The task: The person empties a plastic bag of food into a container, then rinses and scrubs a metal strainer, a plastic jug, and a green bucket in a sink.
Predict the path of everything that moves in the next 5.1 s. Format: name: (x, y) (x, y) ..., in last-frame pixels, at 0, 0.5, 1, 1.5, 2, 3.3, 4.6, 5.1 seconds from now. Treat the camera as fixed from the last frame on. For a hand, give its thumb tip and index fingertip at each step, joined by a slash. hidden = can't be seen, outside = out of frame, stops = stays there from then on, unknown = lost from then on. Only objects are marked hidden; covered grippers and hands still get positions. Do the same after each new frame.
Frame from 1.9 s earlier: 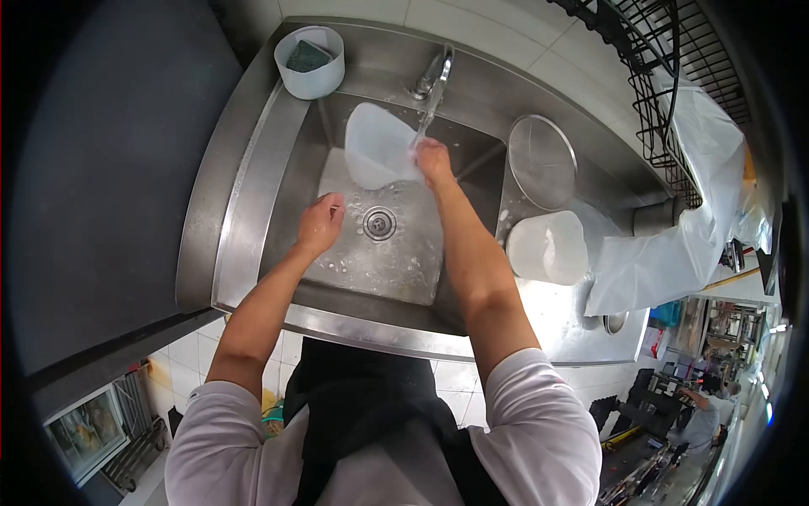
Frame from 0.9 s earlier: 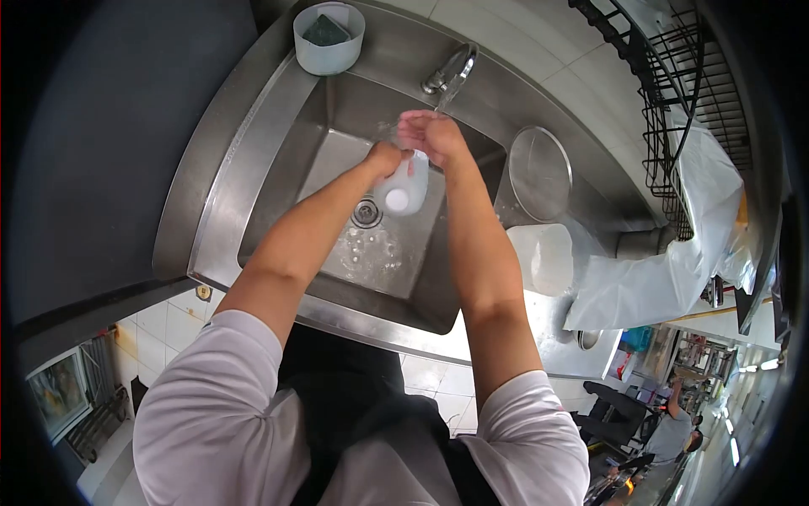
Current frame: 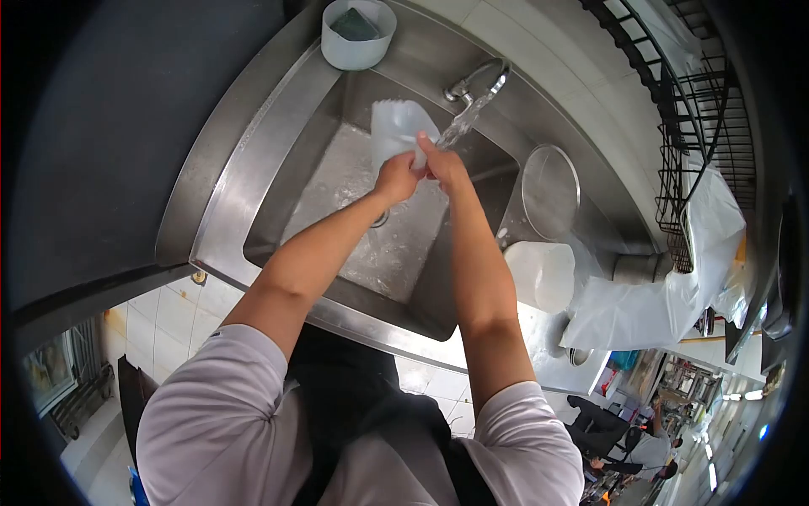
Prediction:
translucent cut plastic jug: (402, 134) (402, 181) (406, 172) (410, 157) (421, 186) (413, 158) (421, 200) (415, 194)
left hand: (417, 168)/(418, 163) (378, 214)/(388, 199) (281, 235)/(281, 219) (276, 238)/(276, 221) (280, 233)/(279, 215) (274, 227)/(273, 220) (191, 424)/(185, 397) unknown
right hand: (421, 138)/(424, 162) (429, 193)/(412, 195) (397, 140)/(404, 155) (418, 151)/(426, 152) (436, 194)/(428, 204) (435, 143)/(431, 155) (427, 200)/(428, 206) (432, 191)/(427, 198)

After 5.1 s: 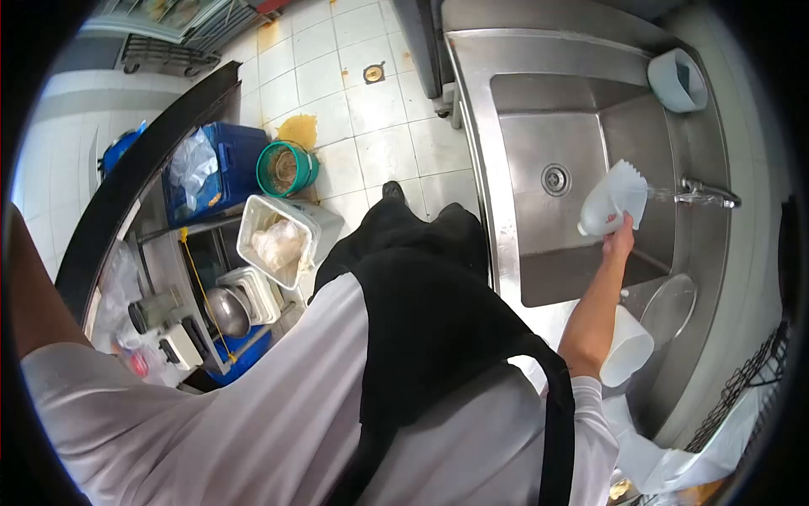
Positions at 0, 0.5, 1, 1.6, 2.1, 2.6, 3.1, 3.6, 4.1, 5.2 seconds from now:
translucent cut plastic jug: (614, 200) (610, 200) (617, 200) (620, 197) (621, 198) (599, 180) (308, 122) (269, 157) stops
white lined waste bin: (283, 243) (283, 243) (283, 243) (283, 243) (283, 243) (266, 232) (253, 238) (274, 239) (284, 237) (273, 236)
left hand: (73, 85)/(80, 59) (101, 101)/(103, 81) (107, 73)/(109, 53) (303, 175)/(303, 156) (282, 226)/(281, 225) (287, 249)/(286, 250) (291, 270)/(291, 272) (296, 267)/(303, 270) (306, 267)/(311, 268) (305, 272)/(318, 281)
right hand: (626, 212)/(617, 212) (620, 216)/(615, 212) (623, 217)/(617, 214) (633, 217)/(624, 213) (634, 217)/(626, 213) (633, 222)/(623, 216) (326, 126)/(335, 128) (271, 152)/(281, 154) (266, 153)/(277, 146) (266, 158)/(274, 148)

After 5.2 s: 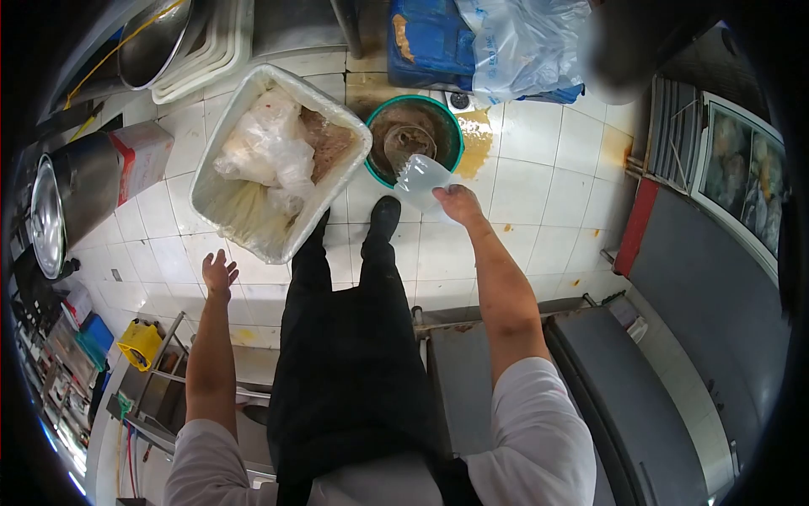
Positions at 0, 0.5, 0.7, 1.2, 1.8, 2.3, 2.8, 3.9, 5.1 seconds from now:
translucent cut plastic jug: (427, 185) (435, 189) (451, 196) (470, 244) (422, 370) (373, 352) (406, 349) (433, 292) (348, 485)
left hand: (221, 250)/(213, 254) (231, 258)/(221, 258) (228, 257)/(217, 254) (230, 230)/(219, 212) (350, 226)/(348, 224) (383, 166)/(381, 160) (388, 166)/(385, 162) (384, 163)/(378, 159) (368, 226)/(379, 208)
right hand: (436, 189)/(448, 195) (423, 177)/(442, 184) (437, 178)/(453, 190) (471, 275)/(465, 272) (417, 390)/(410, 383) (374, 370)/(367, 367) (406, 370)/(399, 366) (433, 314)/(428, 312) (338, 490)/(336, 485)

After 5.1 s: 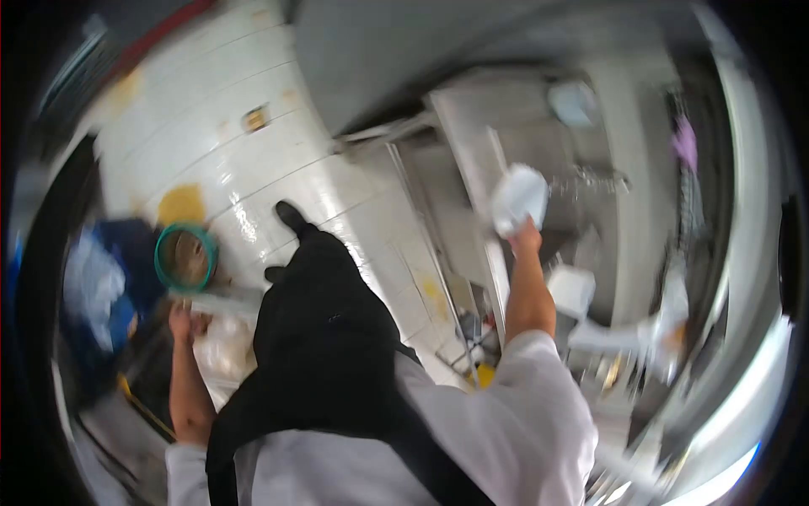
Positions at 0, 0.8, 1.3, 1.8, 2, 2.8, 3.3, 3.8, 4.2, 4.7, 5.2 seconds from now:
green plastic bucket: (186, 258) (186, 258) (186, 260) (172, 262) (169, 263) (184, 352) (197, 341) (200, 345) (181, 348) (149, 337) (348, 447)
left hand: (193, 305)/(189, 297) (199, 283)/(202, 282) (207, 283)/(209, 285) (194, 284)/(194, 286) (190, 287)/(191, 288) (215, 368)/(215, 338) (221, 353)/(214, 334) (224, 361)/(217, 346) (217, 347)/(215, 342) (192, 354)/(194, 353) (407, 412)/(406, 408)
right hand: (524, 215)/(522, 215) (205, 214)/(203, 209) (171, 234)/(169, 235) (157, 232)/(154, 235) (154, 230)/(151, 232) (183, 394)/(175, 385) (207, 394)/(199, 387) (207, 396)/(198, 387) (163, 378)/(157, 366) (111, 318)/(113, 321) (293, 486)/(300, 482)

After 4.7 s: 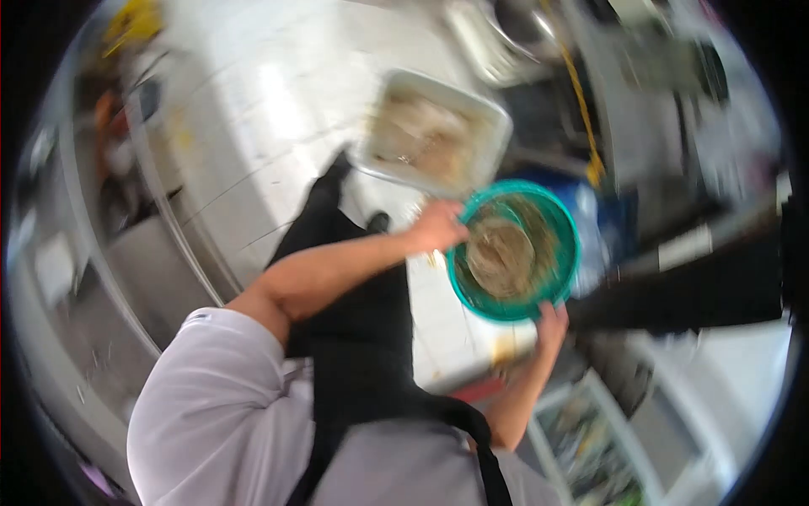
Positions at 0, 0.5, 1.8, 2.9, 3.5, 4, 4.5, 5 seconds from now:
green plastic bucket: (513, 250) (178, 209) (123, 350) (130, 346) (133, 347) (130, 355) (117, 363) (130, 365)
left hand: (462, 231)/(461, 219) (123, 323)/(126, 306) (133, 365)/(140, 369) (120, 366)/(115, 362) (135, 326)/(141, 330) (108, 343)/(114, 341) (103, 362)/(102, 356) (120, 344)/(125, 345)
right hand: (544, 302)/(545, 290) (279, 253)/(261, 207) (107, 346)/(109, 345) (113, 375)/(119, 373) (114, 367)/(119, 366) (102, 369)/(106, 369) (94, 363)/(98, 364) (105, 379)/(109, 380)

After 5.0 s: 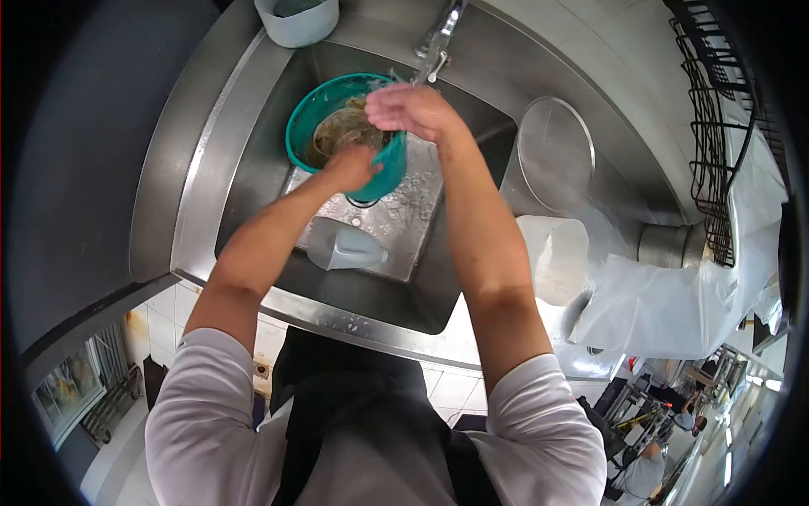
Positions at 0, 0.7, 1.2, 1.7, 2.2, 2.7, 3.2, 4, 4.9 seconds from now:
green plastic bucket: (346, 137) (352, 142) (364, 141) (375, 159) (379, 169) (354, 156) (346, 144) (387, 170) (391, 176)
white scrubbing sponge: hidden hidden hidden hidden (378, 156) (384, 160) (407, 153) (391, 143) (362, 154)
left hand: (378, 169)/(371, 161) (371, 111)/(355, 111) (390, 134)/(378, 117) (382, 129)/(368, 125) (360, 126)/(348, 127) (362, 119)/(353, 116) (410, 116)/(393, 123) (372, 144)/(367, 148) (349, 114)/(350, 132)
right hand: (389, 91)/(378, 93) (392, 95)/(385, 93) (402, 179)/(403, 169) (526, 251)/(528, 237) (371, 170)/(391, 150) (376, 170)/(390, 157) (405, 160)/(415, 152) (395, 158)/(398, 140) (361, 176)/(362, 157)

